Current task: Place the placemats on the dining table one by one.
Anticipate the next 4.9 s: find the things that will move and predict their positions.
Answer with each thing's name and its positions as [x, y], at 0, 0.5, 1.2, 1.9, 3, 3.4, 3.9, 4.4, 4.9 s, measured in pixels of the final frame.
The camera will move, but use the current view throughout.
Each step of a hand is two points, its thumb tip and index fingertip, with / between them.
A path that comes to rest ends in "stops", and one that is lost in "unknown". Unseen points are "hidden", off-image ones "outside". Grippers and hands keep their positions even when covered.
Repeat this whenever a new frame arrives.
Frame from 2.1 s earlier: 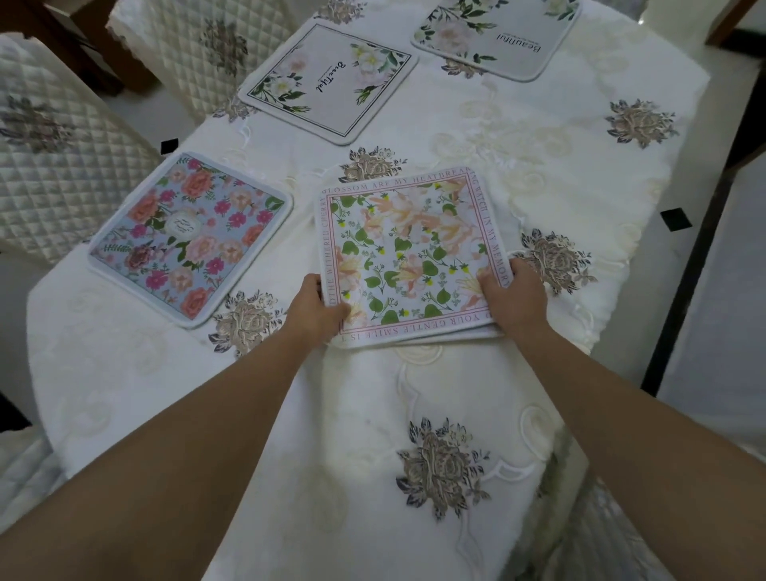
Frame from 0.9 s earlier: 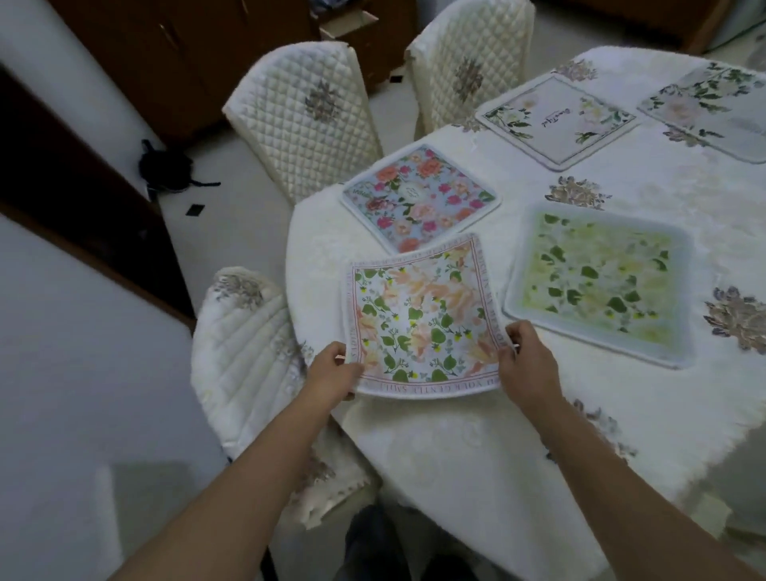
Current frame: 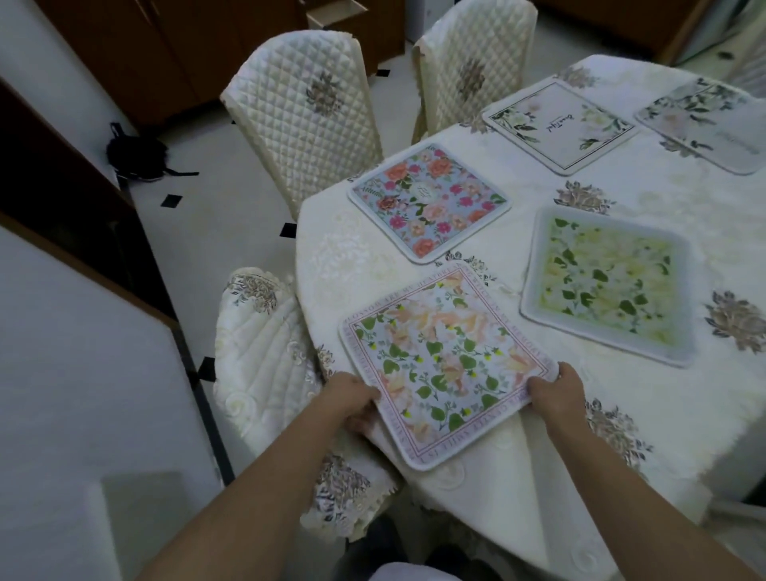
pink-bordered peach floral placemat: [443, 362] [436, 366] [432, 364] [430, 369] [426, 364] [430, 362] stops
left hand: [377, 396]/[371, 401] [366, 403]/[361, 407] [391, 334]/[384, 333] [469, 324]/[474, 294] [417, 314]/[431, 290] [368, 350]/[379, 325] [352, 359]/[355, 342] [375, 397]/[367, 393] [356, 373]/[360, 345]
right hand: [532, 383]/[536, 370] [526, 382]/[532, 371] [505, 354]/[508, 334] [476, 348]/[485, 318] [492, 388]/[517, 351] [452, 426]/[478, 390] [432, 445]/[457, 409] [390, 424]/[393, 414] [415, 445]/[439, 423]

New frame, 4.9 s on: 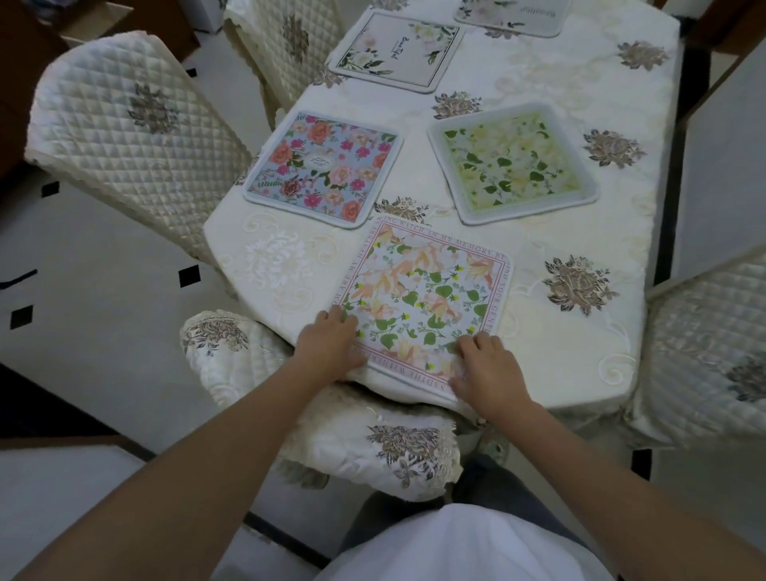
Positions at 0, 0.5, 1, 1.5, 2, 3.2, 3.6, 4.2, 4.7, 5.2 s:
green and yellow floral placemat: [511, 161] [511, 161] [511, 161] [511, 161] [511, 161] [506, 163] [505, 167] [546, 178] [567, 208] [560, 204]
left hand: [364, 350]/[351, 325] [359, 346]/[343, 321] [436, 262]/[419, 231] [579, 204]/[548, 178] [697, 206]/[647, 182] [484, 188]/[465, 183] [471, 189]/[453, 175] [491, 194]/[492, 180] [509, 222]/[495, 191] [502, 220]/[491, 193]
right hand: [451, 376]/[459, 346] [460, 373]/[475, 342] [504, 292]/[530, 253] [629, 239]/[649, 201] [744, 208]/[746, 170] [566, 176]/[579, 164] [572, 191]/[587, 177] [633, 211]/[642, 201] [642, 261]/[655, 259] [638, 254]/[644, 242]

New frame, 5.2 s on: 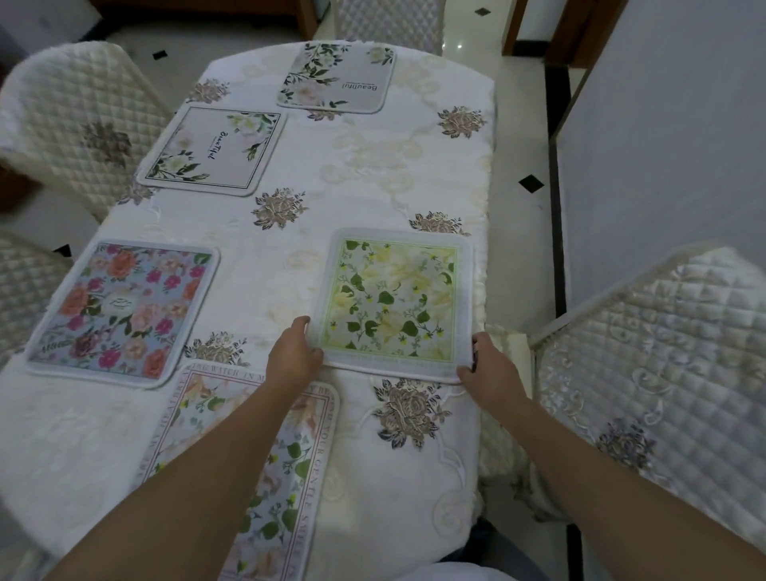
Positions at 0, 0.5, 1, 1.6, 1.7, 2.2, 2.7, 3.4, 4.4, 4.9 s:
green and yellow floral placemat: [395, 302] [396, 302] [397, 312] [400, 328] [400, 329] [396, 327] [390, 322] [394, 304] [397, 298] [379, 287]
left hand: [319, 349]/[307, 317] [327, 341]/[315, 317] [361, 300]/[354, 278] [397, 262]/[395, 244] [398, 262]/[395, 244] [371, 258]/[364, 235] [370, 274]/[363, 245] [351, 348]/[345, 328] [334, 382]/[333, 365] [334, 370]/[328, 351]
right hand: [462, 365]/[467, 349] [461, 360]/[472, 320] [438, 297]/[446, 265] [407, 267]/[410, 240] [406, 267]/[410, 240] [433, 263]/[439, 239] [438, 277]/[444, 246] [448, 355]/[449, 330] [455, 401]/[449, 372] [426, 383]/[433, 346]

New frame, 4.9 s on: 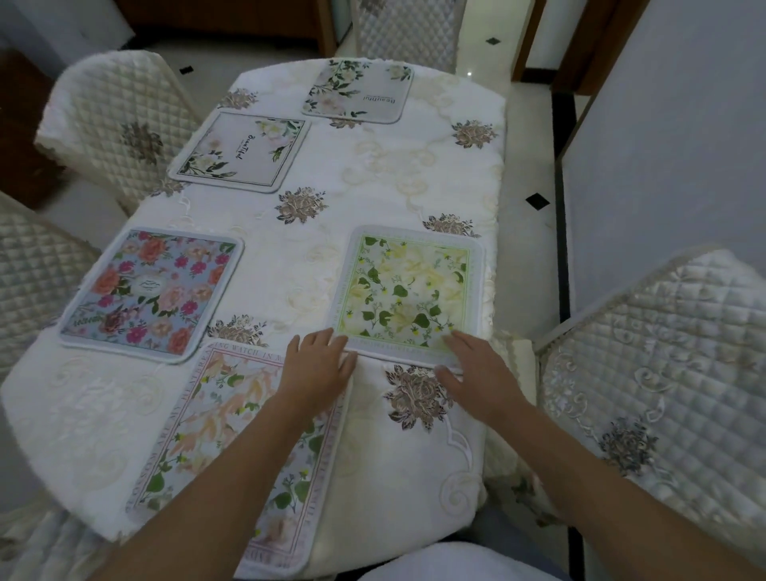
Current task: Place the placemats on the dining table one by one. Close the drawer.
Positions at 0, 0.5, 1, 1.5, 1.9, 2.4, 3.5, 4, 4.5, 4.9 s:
left hand: [352, 348]/[345, 333] [353, 323]/[331, 312] [167, 567]/[142, 530] unknown
right hand: [438, 362]/[445, 330] [415, 322]/[410, 282] [249, 479]/[227, 405] outside unknown

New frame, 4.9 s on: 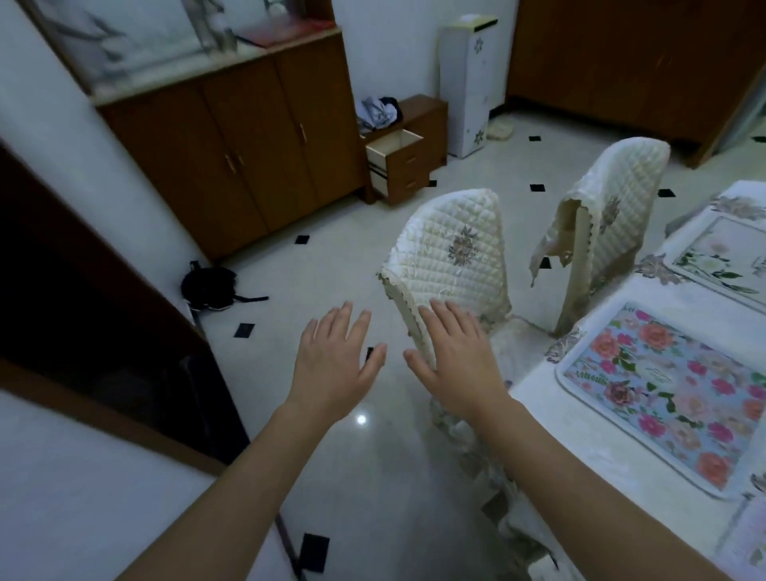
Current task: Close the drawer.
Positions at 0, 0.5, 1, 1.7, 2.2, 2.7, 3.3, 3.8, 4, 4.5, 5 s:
left hand: [378, 342]/[362, 313] [285, 293]/[273, 272] [245, 222]/[242, 212] [249, 151]/[241, 145] [283, 114]/[283, 109] [332, 100]/[332, 96] [347, 73]/[346, 71] [386, 53]/[389, 55] [395, 55]/[397, 55] [388, 53]/[384, 57] [388, 46]/[383, 49]
right hand: [409, 345]/[424, 307] [311, 292]/[325, 256] [264, 226]/[277, 201] [266, 155]/[276, 140] [297, 117]/[311, 103] [344, 104]/[358, 95] [358, 76]/[369, 69] [393, 56]/[407, 51] [402, 58]/[415, 53] [396, 50]/[403, 51] [394, 48]/[399, 42]

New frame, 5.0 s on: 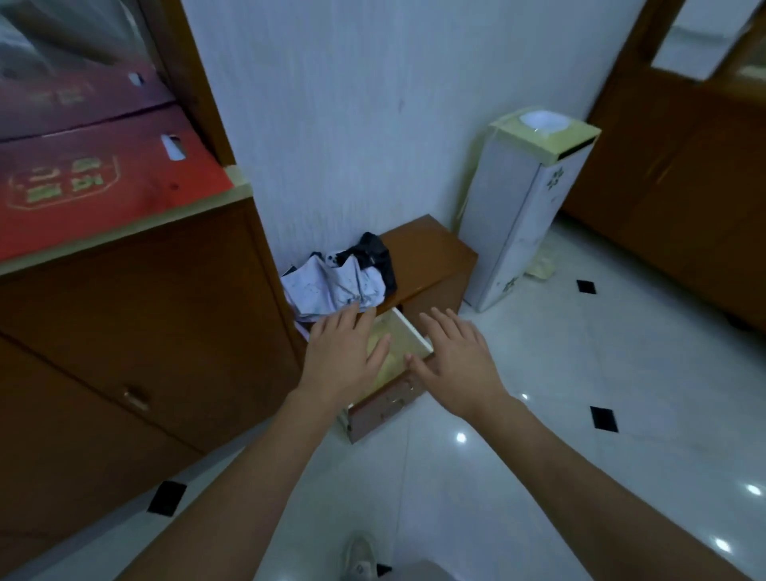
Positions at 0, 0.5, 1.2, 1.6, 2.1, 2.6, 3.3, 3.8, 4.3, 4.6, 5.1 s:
wooden drawer with white interior: [390, 357] [390, 357] [390, 357] [390, 357] [390, 357] [390, 357] [376, 354] [371, 349] [374, 351] [372, 350] [367, 343]
left hand: [385, 335]/[369, 310] [422, 280]/[402, 268] [424, 340]/[388, 335] [398, 370]/[375, 360] [388, 393]/[371, 384] [388, 385]/[373, 375] [391, 386]/[378, 392] [384, 378]/[370, 382] [378, 396]/[365, 384] [371, 392]/[363, 386] [372, 383]/[362, 374]
right hand: [407, 349]/[422, 310] [445, 297]/[453, 271] [440, 345]/[430, 325] [430, 358]/[428, 336] [411, 382]/[411, 363] [402, 376]/[402, 365] [402, 377]/[405, 371] [395, 372]/[395, 363] [396, 394]/[394, 388] [390, 394]/[391, 393] [381, 382]/[382, 382]

